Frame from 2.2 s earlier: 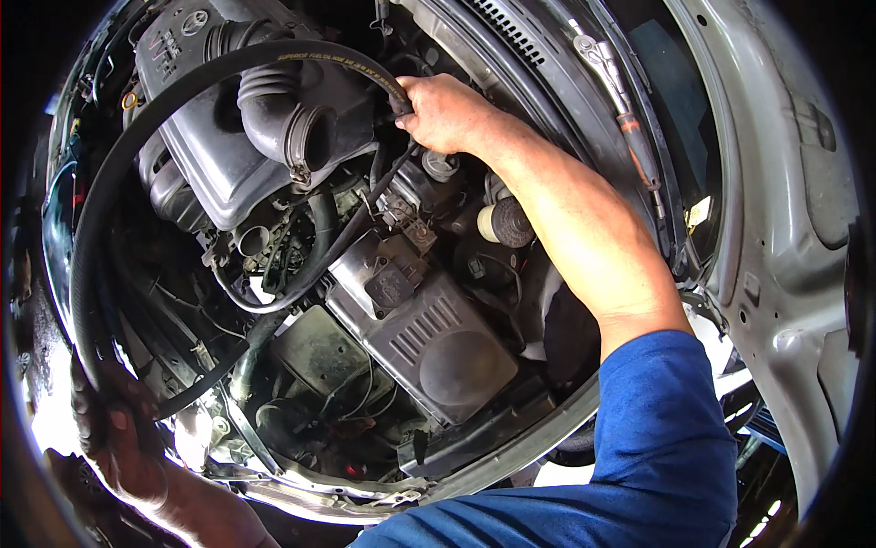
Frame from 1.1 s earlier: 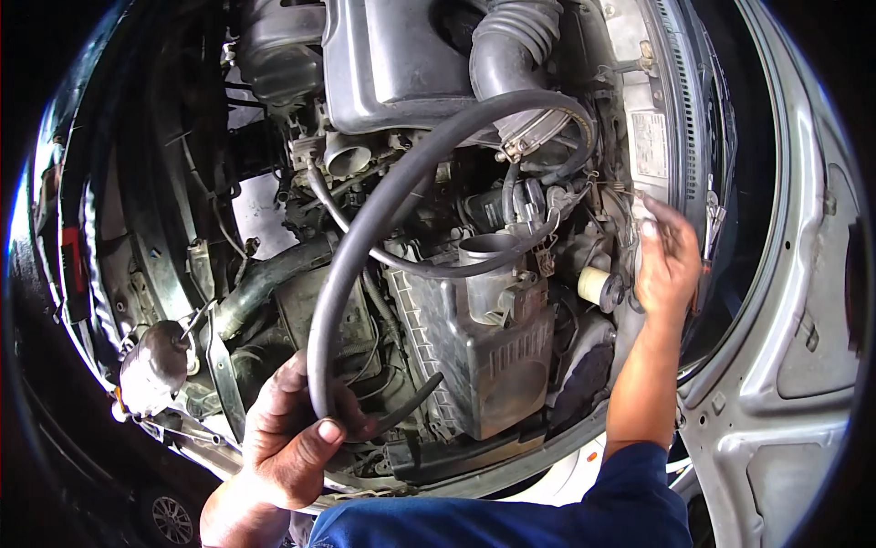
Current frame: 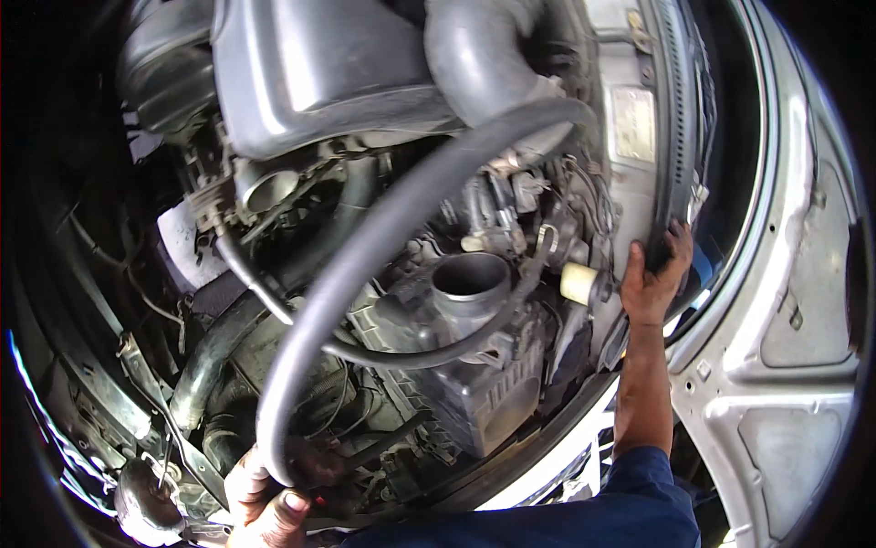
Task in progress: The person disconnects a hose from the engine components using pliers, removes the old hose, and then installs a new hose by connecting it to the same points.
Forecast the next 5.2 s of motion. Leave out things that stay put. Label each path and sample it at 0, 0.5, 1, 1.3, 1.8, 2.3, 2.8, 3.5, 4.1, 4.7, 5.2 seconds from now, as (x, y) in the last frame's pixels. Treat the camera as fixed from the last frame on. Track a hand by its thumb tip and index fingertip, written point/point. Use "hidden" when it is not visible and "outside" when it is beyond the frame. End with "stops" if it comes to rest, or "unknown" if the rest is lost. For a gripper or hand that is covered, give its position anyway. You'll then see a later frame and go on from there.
long black rubber hose: (370, 247) (299, 83) (270, 64) (224, 94) (253, 67) (245, 7) (300, 108) (517, 382) (490, 428) (480, 435) (517, 367)
left hand: (312, 493)/(312, 450) (280, 504)/(256, 409) (268, 528)/(236, 437) (270, 547)/(219, 441) (261, 542)/(277, 498) outside/(207, 480) (324, 536)/(287, 496) (392, 505)/(410, 487) (391, 493)/(394, 460) (389, 498)/(377, 462) (381, 515)/(442, 488)

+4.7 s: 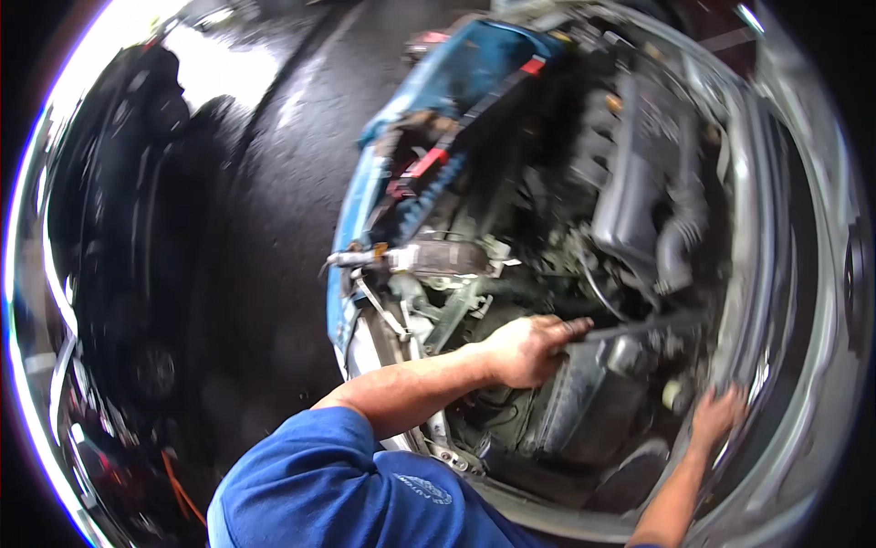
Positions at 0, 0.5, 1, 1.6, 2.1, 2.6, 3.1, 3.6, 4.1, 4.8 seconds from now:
long black rubber hose: (623, 330) (634, 364) (633, 332) (632, 277) (633, 282) (624, 259) (627, 259) (647, 284) (665, 272) (657, 305)
left hand: (554, 362)/(582, 324) (555, 351)/(591, 354) (550, 341)/(587, 340) (560, 288)/(591, 273) (558, 268)/(590, 263) (550, 239)/(576, 235) (560, 210)/(584, 218) (547, 215)/(573, 219) (611, 242)/(639, 229) (635, 272)/(653, 283)
right hand: (717, 382)/(736, 374) (716, 388)/(733, 381) (712, 386)/(729, 382) (697, 392)/(710, 386) (703, 365)/(703, 359) (687, 385)/(695, 378) (649, 417)/(662, 408) (698, 338)/(705, 325) (688, 315)/(687, 307) (679, 337)/(679, 335)

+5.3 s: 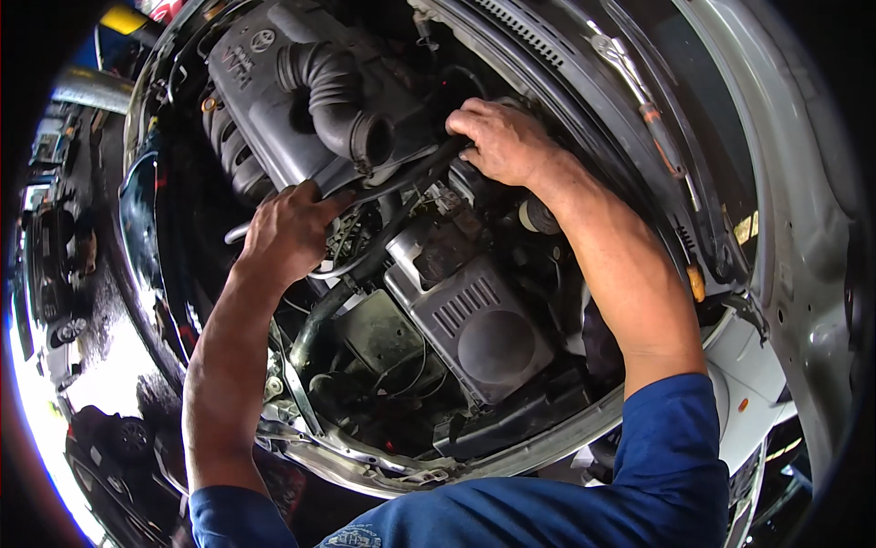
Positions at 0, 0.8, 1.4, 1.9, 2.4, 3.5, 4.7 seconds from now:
long black rubber hose: (376, 192) (387, 210) (388, 210) (382, 213) (387, 212) (340, 236) (339, 222)
left hand: (315, 220)/(347, 192) (328, 231)/(365, 211) (333, 223)/(365, 203) (334, 224)/(367, 209) (336, 221)/(365, 204) (229, 352)/(222, 338) (246, 456)/(239, 447)
right hand: (470, 145)/(460, 126) (459, 171)/(474, 156) (457, 211)/(475, 180) (470, 206)/(479, 185) (454, 175)/(458, 170) (471, 152)/(480, 148) (312, 439)/(303, 414)

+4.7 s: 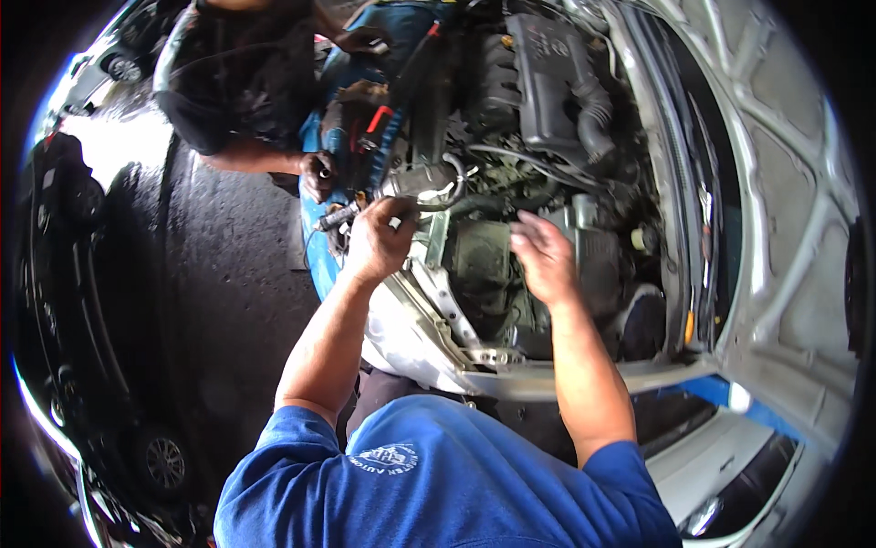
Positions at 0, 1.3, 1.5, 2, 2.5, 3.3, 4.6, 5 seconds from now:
short bent black hose: (441, 203) (498, 254) (487, 266) (454, 327) (451, 321) stops
left hand: (414, 211)/(414, 201) (435, 338)/(440, 219) (435, 344)/(457, 231) (432, 357)/(445, 289) (438, 357)/(432, 287) stops
right hand: (518, 232)/(520, 216) (490, 276)/(488, 265) (483, 279)/(480, 273) (611, 234)/(615, 225) (620, 204)/(610, 215) stops

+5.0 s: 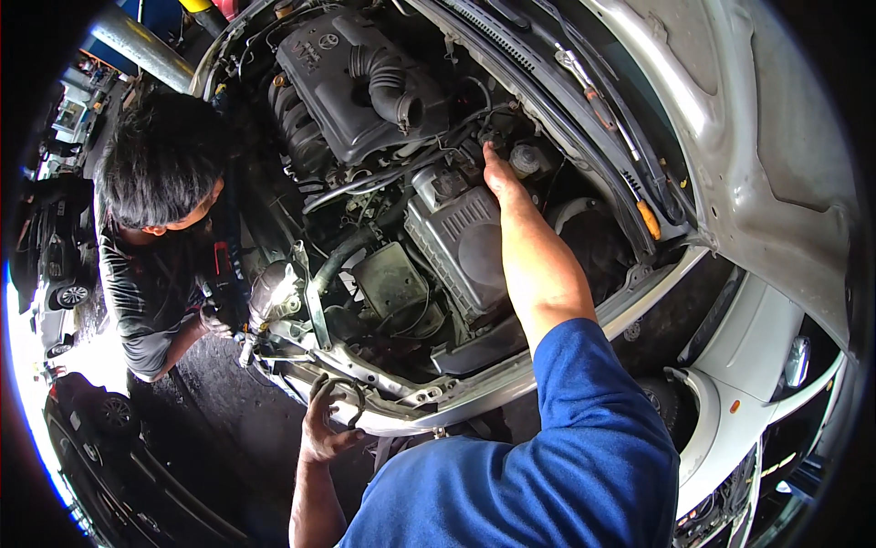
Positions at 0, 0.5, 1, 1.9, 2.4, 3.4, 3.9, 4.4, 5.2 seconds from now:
short bent black hose: (360, 397) (364, 394) (364, 394) (365, 395) (356, 381) (269, 360) (262, 346) hidden hidden
left hand: (365, 434)/(330, 377) (370, 432)/(342, 380) (370, 434)/(341, 379) (369, 430)/(338, 377) (367, 419)/(332, 369) (245, 405)/(234, 340) (224, 387)/(235, 333) (186, 280)/(187, 276) (309, 209)/(307, 196)
right hand: (487, 135)/(490, 154) (486, 139)/(495, 154) (487, 133)/(493, 151) (485, 134)/(489, 148) (481, 144)/(490, 139) (490, 140)/(495, 138) (490, 143)/(495, 139) (489, 164)/(479, 146) (465, 129)/(466, 133)

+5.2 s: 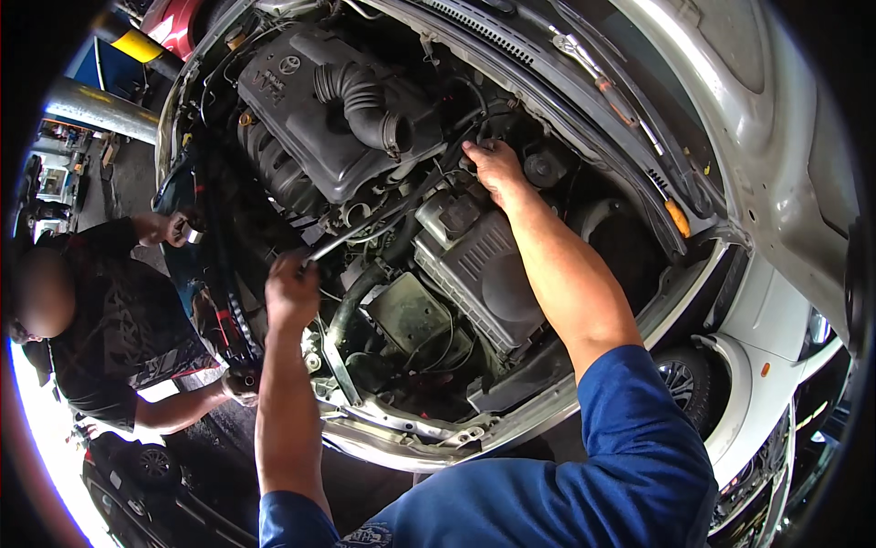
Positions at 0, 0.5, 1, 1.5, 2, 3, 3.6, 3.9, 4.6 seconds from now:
long black rubber hose: (376, 219) (387, 200) (393, 176) (397, 181) (395, 179) (393, 192) (402, 195) (408, 190) (410, 184)
left hand: (307, 264)/(302, 249) (332, 218)/(338, 200) (336, 179)/(343, 164) (343, 178)/(346, 164) (339, 170)/(341, 160) (336, 182)/(340, 172) (362, 192)/(365, 174) (372, 183)/(370, 168) (372, 174)/(370, 157)
right hand: (463, 140)/(464, 145) (461, 147)/(466, 146) (478, 156)/(475, 152) (473, 162)/(470, 156) (471, 157)/(467, 163) stops

